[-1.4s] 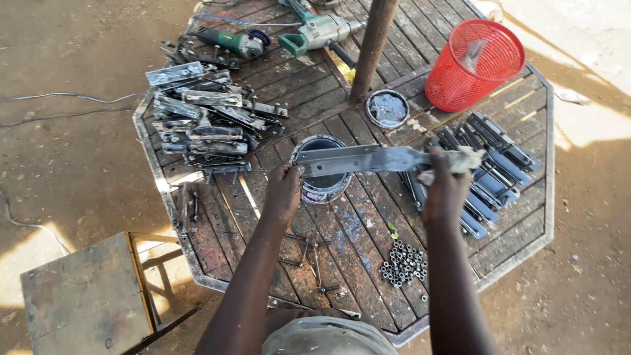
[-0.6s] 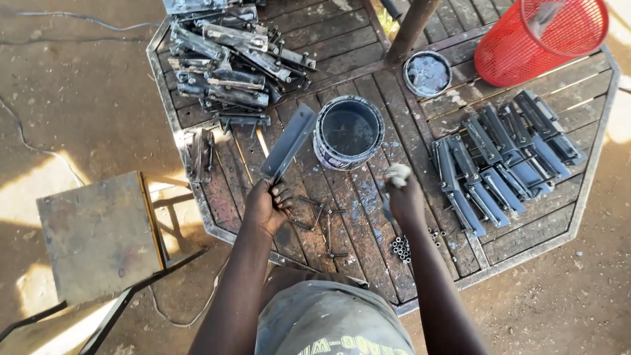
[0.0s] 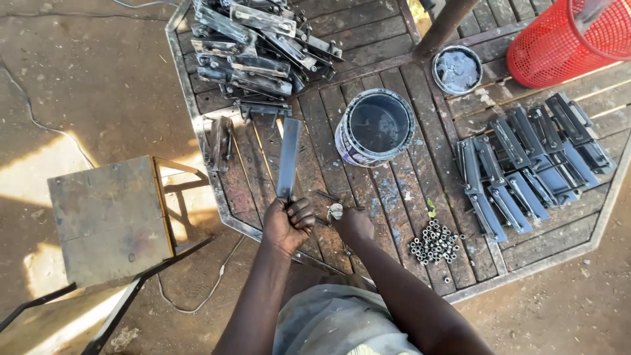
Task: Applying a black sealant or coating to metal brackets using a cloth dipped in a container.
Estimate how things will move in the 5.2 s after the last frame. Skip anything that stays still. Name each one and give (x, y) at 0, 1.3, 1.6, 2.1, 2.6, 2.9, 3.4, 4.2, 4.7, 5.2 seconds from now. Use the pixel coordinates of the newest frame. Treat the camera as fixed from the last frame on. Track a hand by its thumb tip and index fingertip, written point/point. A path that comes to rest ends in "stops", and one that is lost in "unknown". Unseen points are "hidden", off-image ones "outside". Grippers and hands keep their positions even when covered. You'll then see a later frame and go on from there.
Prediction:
paintbrush with rag-wrapped handle: (335, 212) (411, 177) (406, 176) (433, 155) (452, 136) (445, 150) (352, 189) (390, 203) (382, 213) (371, 237)
flat gray metal bracket with two holes: (289, 160) (324, 150) (346, 150) (354, 149) (365, 156) (349, 152) (311, 162) (347, 146) (347, 148) (355, 154)
left hand: (294, 197)/(290, 199) (324, 191)/(318, 193) (338, 193)/(332, 194) (346, 194)/(341, 195) (352, 198)/(349, 201) (337, 192)/(331, 197) (310, 196)/(302, 202) (341, 182)/(332, 187) (337, 181)/(331, 188) (345, 190)/(337, 194)
right hand: (331, 221)/(344, 222) (407, 182)/(404, 168) (401, 185)/(394, 171) (428, 160)/(426, 151) (458, 132)/(452, 128) (447, 140)/(450, 137) (352, 203)/(361, 193) (381, 212)/(384, 212) (388, 235)/(382, 227) (356, 243)/(363, 231)

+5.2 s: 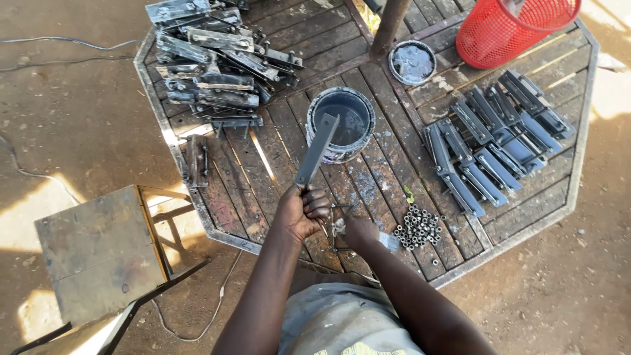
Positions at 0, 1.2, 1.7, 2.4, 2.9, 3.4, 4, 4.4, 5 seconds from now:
paintbrush with rag-wrapped handle: (355, 233) (393, 178) (394, 180) (390, 175) (401, 148) (371, 181) (370, 197) (351, 207) (376, 186)
flat gray metal bracket with two holes: (317, 151) (332, 140) (337, 137) (352, 139) (352, 157) (338, 190) (346, 174) (326, 179) (324, 177)
metal plate with two long bolts: hidden (371, 154) (375, 156) (374, 153) (362, 162) (344, 198) (352, 180) (332, 183) (326, 180)
left hand: (314, 186)/(307, 191) (325, 181)/(319, 182) (330, 179)/(323, 179) (342, 178)/(337, 180) (338, 187)/(332, 192) (330, 193)/(336, 207) (338, 205)/(340, 208) (337, 180)/(341, 192) (341, 182)/(305, 188)
right hand: (341, 240)/(346, 228) (378, 157)/(374, 149) (382, 157)/(379, 149) (380, 151)/(380, 141) (387, 147)/(394, 140) (361, 184)/(350, 181) (356, 179)/(355, 183) (334, 192)/(334, 194) (361, 184)/(348, 170)

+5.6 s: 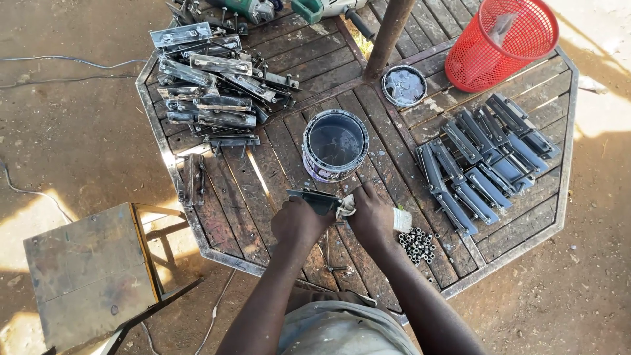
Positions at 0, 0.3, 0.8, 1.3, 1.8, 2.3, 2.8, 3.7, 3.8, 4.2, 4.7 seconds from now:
paintbrush with rag-wrapped handle: (367, 212) (389, 183) (355, 128) (348, 126) (369, 155) (374, 171) (370, 183) (361, 175) (366, 183) (375, 171) (335, 172)
flat gray metal bracket with two holes: (315, 201) (305, 201) (273, 166) (270, 151) (280, 141) (289, 136) (288, 130) (293, 119) (293, 121) (297, 126) (314, 146)
metal plate with two long bolts: (315, 204) (302, 200) (270, 166) (268, 151) (276, 141) (281, 139) (281, 132) (285, 122) (286, 124) hidden hidden
left hand: (339, 206)/(296, 208) (321, 204)/(284, 215) (281, 159)/(253, 187) (284, 153)/(251, 170) (285, 154)/(253, 144) (288, 166)/(264, 135) (291, 156)/(268, 112) (294, 154)/(270, 119) (291, 151)/(270, 111) (304, 148)/(276, 126) (319, 150)/(290, 132)
right hand: (353, 214)/(356, 201) (385, 166)/(372, 170) (347, 131)/(359, 120) (338, 126)/(350, 124) (366, 147)/(368, 150) (387, 163)/(381, 171) (385, 174)/(378, 182) (373, 167)/(365, 175) (378, 176)/(373, 182) (374, 167)/(378, 165) (326, 173)/(332, 162)

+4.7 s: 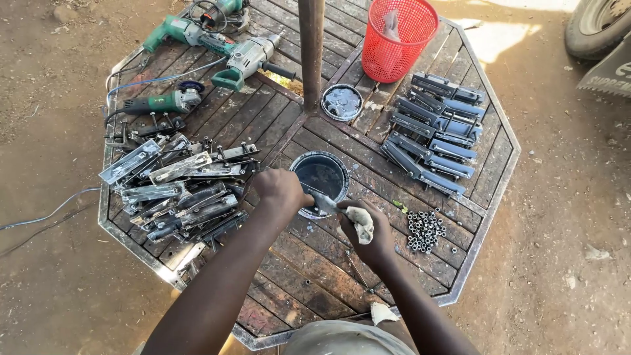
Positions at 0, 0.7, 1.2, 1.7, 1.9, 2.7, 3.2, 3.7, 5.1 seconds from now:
paintbrush with rag-wrapped handle: (345, 212) (363, 208) (369, 208) (366, 207) (381, 209) (370, 238) (359, 256) (368, 224) (351, 181)
flat gray metal bracket with two holes: (308, 195) (313, 189) (319, 190) (321, 191) (316, 191) (291, 228) (286, 234) (295, 225) (309, 206)
metal plate with two long bolts: hidden hidden hidden hidden hidden (278, 238) (274, 248) (286, 240) (304, 225)
metal plate with two long bolts: (357, 271) (357, 271) (357, 271) (357, 271) (357, 271) (357, 271) (352, 273) (351, 225) (334, 265)
left hand: (314, 196)/(281, 194) (319, 191)/(284, 189) (324, 195)/(291, 190) (329, 197)/(294, 189) (324, 194)/(285, 188) (283, 221)/(288, 256) (269, 226)/(294, 251) (279, 219)/(301, 244) (290, 210)/(317, 227)
right hand: (338, 217)/(338, 205) (356, 211)/(357, 203) (364, 212)/(364, 206) (365, 203)/(368, 204) (379, 204)/(382, 205) (367, 246)/(372, 238) (360, 265)/(363, 257) (353, 233)/(352, 226) (354, 175)/(347, 173)

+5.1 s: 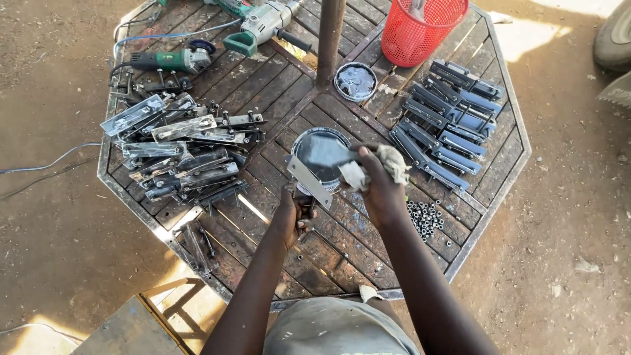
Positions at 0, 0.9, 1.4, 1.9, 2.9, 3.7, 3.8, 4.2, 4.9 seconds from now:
paintbrush with rag-wrapped handle: (357, 158) (382, 209) (359, 172) (351, 174) (369, 200) (341, 246) (340, 246) (333, 253) (383, 217)
flat gray metal bracket with two holes: (310, 181) (290, 164) (281, 171) (287, 163) (283, 159) (280, 176) (284, 179) (283, 188) (320, 200)
metal plate with two long bolts: (303, 199) (285, 186) (277, 194) (283, 186) (278, 182) (275, 199) (279, 202) (278, 211) (309, 216)
metal plate with two long bolts: (332, 248) (332, 248) (332, 248) (332, 248) (332, 248) (332, 248) (332, 248) (320, 256) (367, 224)
left hand: (291, 183)/(316, 203) (269, 166)/(300, 187) (258, 176)/(293, 193) (270, 165)/(301, 184) (259, 159)/(294, 184) (249, 181)/(294, 199) (254, 181)/(297, 202) (255, 190)/(299, 211) (302, 193)/(324, 223)
right hand: (360, 152)/(353, 150) (369, 202)/(368, 213) (370, 166)/(355, 164) (353, 169)/(341, 163) (357, 205)/(355, 194) (345, 256)/(346, 245) (340, 255)/(346, 250) (334, 267)/(341, 258) (361, 228)/(364, 226)

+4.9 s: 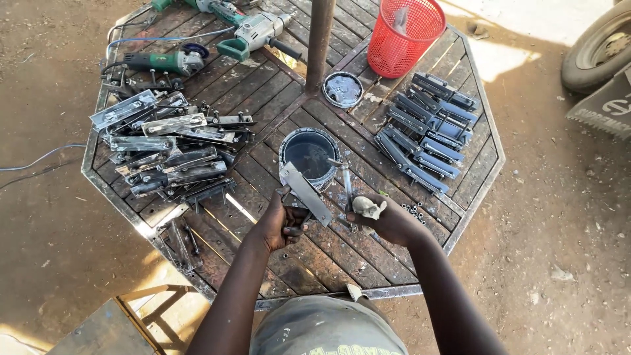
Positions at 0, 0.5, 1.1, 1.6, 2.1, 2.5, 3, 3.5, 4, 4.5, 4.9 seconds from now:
paintbrush with rag-wrapped handle: (366, 208) (353, 206) (344, 208) (344, 210) (346, 198) (341, 200) (349, 193) (340, 200) (341, 202) (344, 196) (353, 194)
flat gray metal bracket with two holes: (306, 193) (313, 194) (313, 194) (316, 195) (318, 195) (312, 197) (313, 192) (313, 198) (311, 193) (320, 206) (319, 200)
metal plate with two long bolts: (295, 209) (300, 210) (300, 209) (301, 211) (302, 211) (297, 211) (298, 209) (298, 213) (298, 210) (304, 220) (302, 216)
metal plate with two long bolts: (348, 193) (325, 200) (312, 198) (310, 201) (312, 194) (308, 196) (317, 191) (310, 204) (307, 201) (318, 198) (323, 197)
left hand: (288, 186)/(310, 216) (296, 183)/(314, 217) (295, 180)/(316, 216) (299, 182)/(319, 217) (292, 184)/(315, 216) (291, 188)/(306, 218) (291, 186)/(306, 215) (291, 191)/(307, 217) (291, 187)/(309, 214) (301, 191)/(316, 224) (293, 188)/(314, 220)
right hand: (345, 218)/(348, 217) (329, 218)/(336, 217) (326, 222)/(330, 218) (328, 224)/(327, 215) (331, 214)/(337, 201) (332, 212)/(336, 200) (337, 206)/(341, 196) (323, 223)/(327, 192) (320, 216)/(322, 201) (344, 200)/(332, 191) (343, 201)/(341, 195)

